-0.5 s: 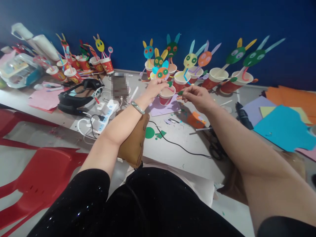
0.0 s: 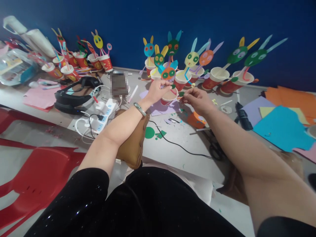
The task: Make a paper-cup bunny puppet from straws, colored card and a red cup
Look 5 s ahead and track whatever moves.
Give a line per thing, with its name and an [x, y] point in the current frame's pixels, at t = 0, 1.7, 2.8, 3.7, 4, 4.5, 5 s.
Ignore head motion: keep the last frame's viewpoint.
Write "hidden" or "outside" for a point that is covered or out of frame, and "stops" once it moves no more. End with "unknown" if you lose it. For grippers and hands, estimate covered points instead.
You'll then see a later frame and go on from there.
short straw with green card tip: [182, 95] hidden [180, 89] [176, 93] stops

